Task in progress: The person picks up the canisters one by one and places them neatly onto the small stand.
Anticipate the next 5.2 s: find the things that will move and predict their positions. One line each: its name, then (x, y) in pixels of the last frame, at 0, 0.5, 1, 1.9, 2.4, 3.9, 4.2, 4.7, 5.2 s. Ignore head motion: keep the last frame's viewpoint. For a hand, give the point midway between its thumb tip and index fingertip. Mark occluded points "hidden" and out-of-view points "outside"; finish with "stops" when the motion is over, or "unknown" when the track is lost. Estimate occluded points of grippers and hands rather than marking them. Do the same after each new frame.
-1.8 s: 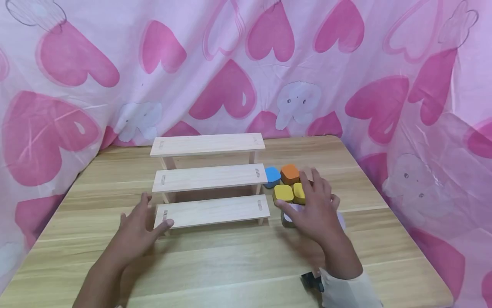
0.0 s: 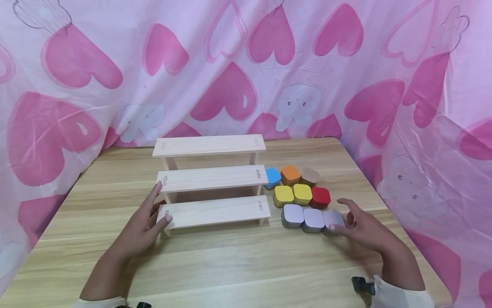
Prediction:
lavender square tin canister: (333, 222) (333, 222) (334, 223) (334, 223) (336, 222) (312, 180) (295, 173) (270, 163) (238, 151)
right hand: (336, 215) (335, 221) (335, 225) (333, 228) (336, 226) (311, 187) (296, 179) (270, 168) (237, 155)

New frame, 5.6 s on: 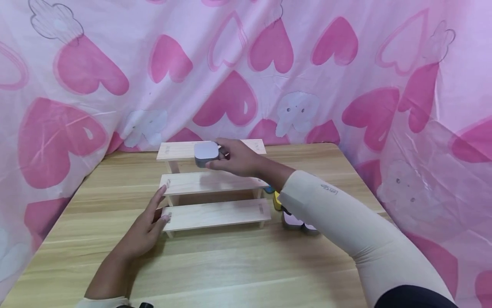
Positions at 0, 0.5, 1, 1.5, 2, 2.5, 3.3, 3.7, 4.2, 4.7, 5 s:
lavender square tin canister: (206, 153) (187, 140) (180, 140) stops
right hand: (206, 158) (187, 143) (178, 141) (178, 145) (179, 147) (183, 147) (209, 146) (235, 154) (263, 169) (285, 192) (295, 201)

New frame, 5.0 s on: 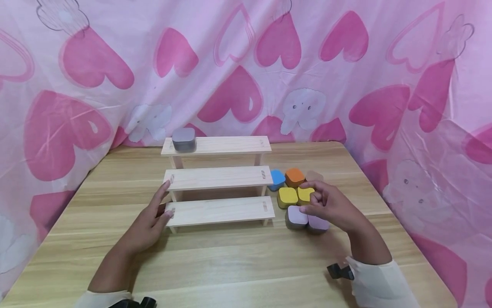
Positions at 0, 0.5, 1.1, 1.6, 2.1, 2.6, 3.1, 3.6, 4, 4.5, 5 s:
lavender square tin canister: (317, 223) (317, 223) (317, 223) (317, 221) (317, 222) (318, 222) (322, 218) (323, 214) (323, 209) (314, 196) (296, 184)
right hand: (302, 200) (316, 209) (320, 218) (318, 222) (316, 225) (317, 226) (322, 220) (324, 218) (325, 212) (317, 197) (297, 186)

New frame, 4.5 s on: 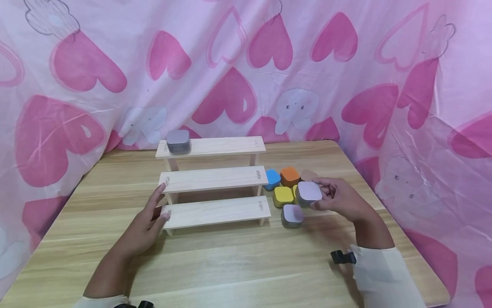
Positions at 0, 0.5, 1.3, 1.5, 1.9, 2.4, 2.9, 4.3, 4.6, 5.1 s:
lavender square tin canister: (308, 193) (290, 183) (261, 158) (256, 149) (235, 137) (218, 133) (215, 138) stops
right hand: (311, 195) (292, 185) (262, 157) (257, 149) (235, 135) (218, 132) (214, 137) (214, 140) (214, 140) (222, 137)

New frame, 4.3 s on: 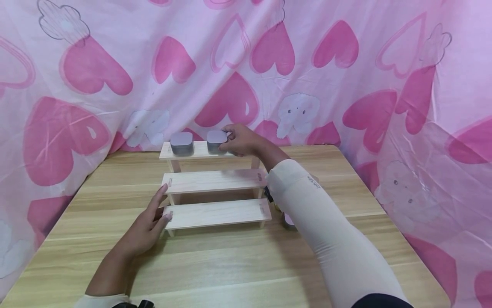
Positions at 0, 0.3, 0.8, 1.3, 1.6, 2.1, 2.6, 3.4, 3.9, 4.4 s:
right hand: (217, 142) (217, 142) (225, 139) (240, 138) (246, 142) (255, 169) (265, 188) (289, 210) (295, 215) (295, 218)

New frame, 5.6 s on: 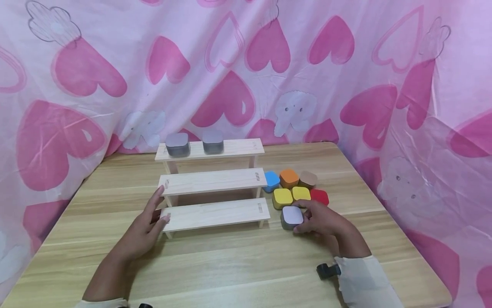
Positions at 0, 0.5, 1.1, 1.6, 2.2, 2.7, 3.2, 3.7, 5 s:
lavender square tin canister: (291, 217) (292, 218) (293, 218) (297, 210) (296, 190) (287, 169) (268, 155) (256, 143) (244, 141)
right hand: (292, 223) (293, 224) (293, 223) (298, 215) (298, 193) (287, 172) (269, 155) (258, 144) (243, 142)

